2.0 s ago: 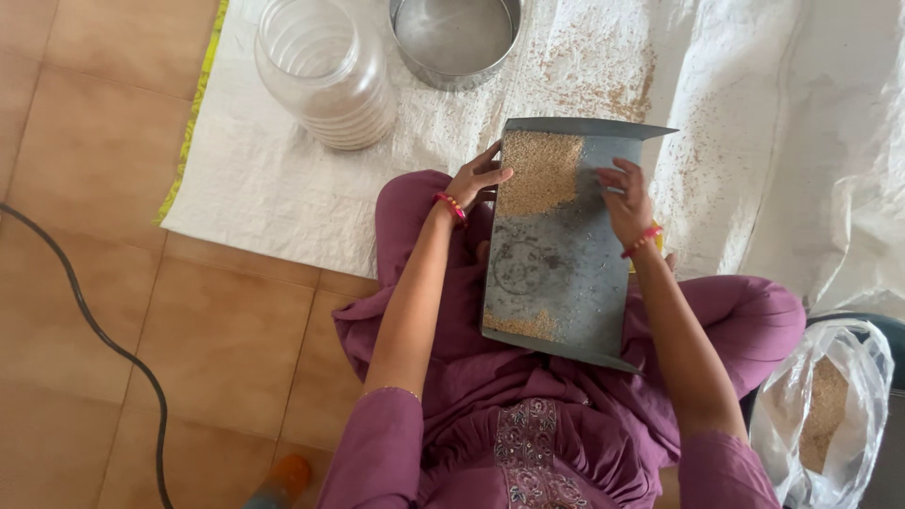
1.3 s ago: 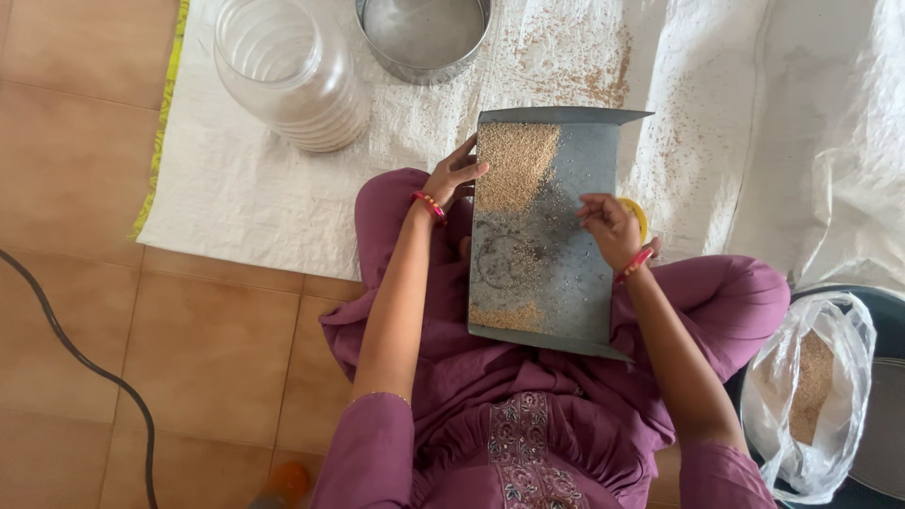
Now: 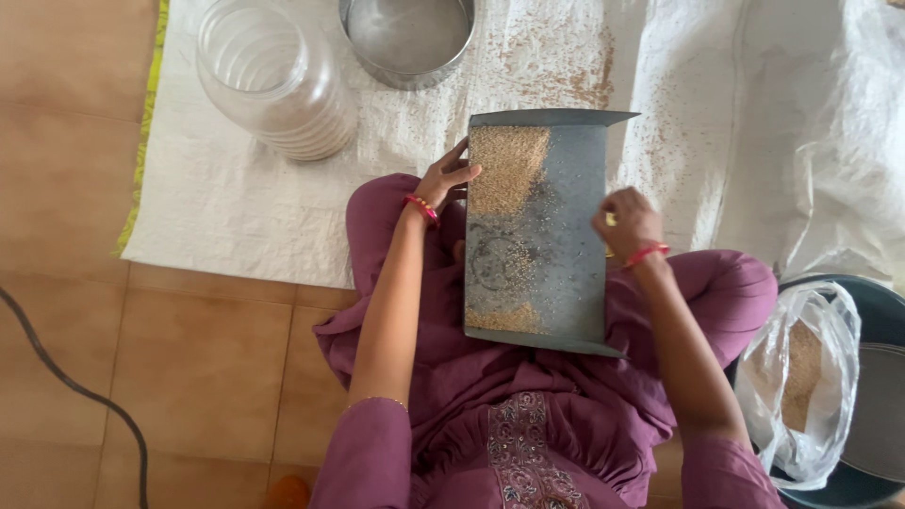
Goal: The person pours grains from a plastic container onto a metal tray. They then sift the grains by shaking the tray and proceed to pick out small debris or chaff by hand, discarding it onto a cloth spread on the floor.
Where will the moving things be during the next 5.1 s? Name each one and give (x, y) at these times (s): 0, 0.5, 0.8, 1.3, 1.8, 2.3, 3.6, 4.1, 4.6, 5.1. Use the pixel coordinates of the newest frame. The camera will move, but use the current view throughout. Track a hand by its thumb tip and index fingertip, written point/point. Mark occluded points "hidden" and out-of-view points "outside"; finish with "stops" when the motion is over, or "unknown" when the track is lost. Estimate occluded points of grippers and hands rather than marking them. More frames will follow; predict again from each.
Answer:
right hand: (599, 214)/(602, 213) (610, 222)/(608, 219) (553, 264)/(539, 243) (535, 294)/(519, 279) (533, 275)/(508, 266) (549, 298)/(545, 295) (548, 218)/(533, 187) (560, 211)/(548, 199) (513, 241)/(496, 233) (545, 288)/(528, 281)

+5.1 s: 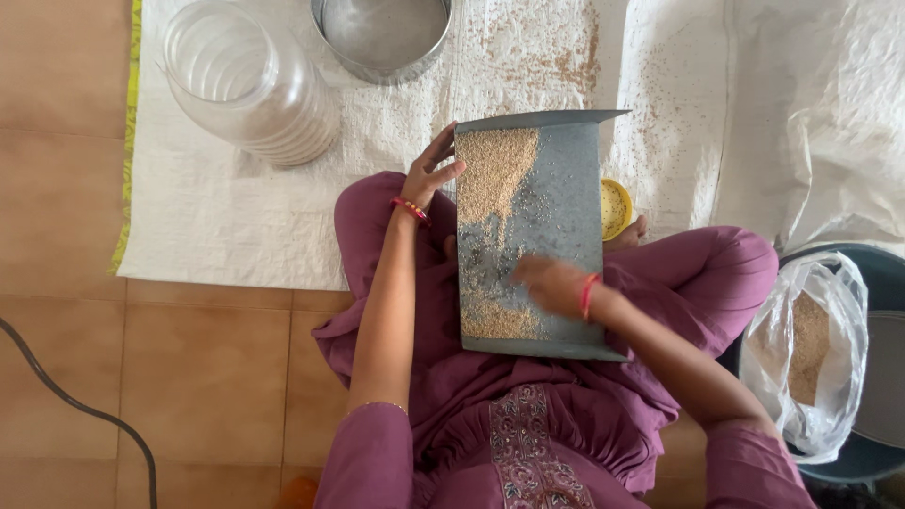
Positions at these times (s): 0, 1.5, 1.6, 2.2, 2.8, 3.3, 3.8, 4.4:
right hand: (539, 281)/(522, 276) (546, 267)/(534, 258) (545, 269)/(529, 256) (542, 263)/(532, 256) (526, 258)/(530, 254) (539, 251)/(543, 248) (533, 257)/(538, 254) (585, 231)/(585, 233)

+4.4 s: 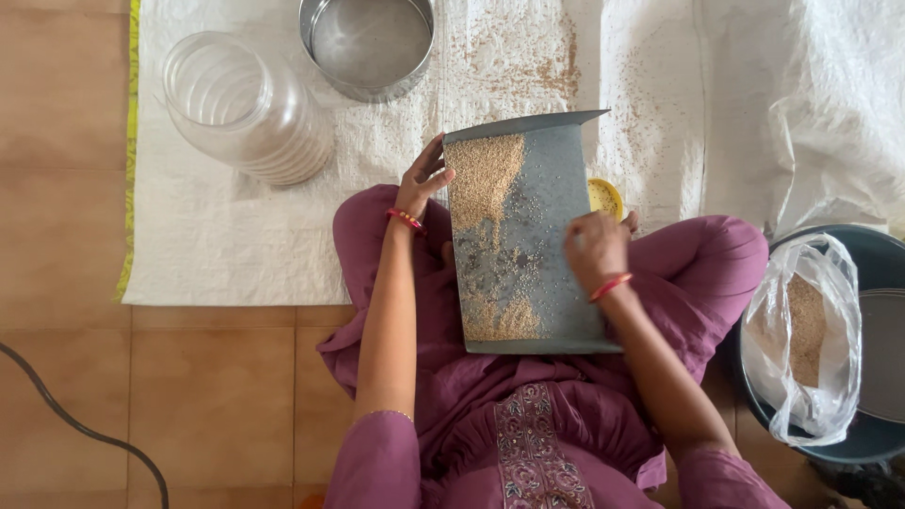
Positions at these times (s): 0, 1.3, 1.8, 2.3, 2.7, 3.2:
right hand: (573, 231)/(574, 233) (561, 309)/(546, 307) (578, 269)/(558, 257) (575, 269)/(565, 252) (550, 275)/(550, 272) (546, 278)/(548, 276)

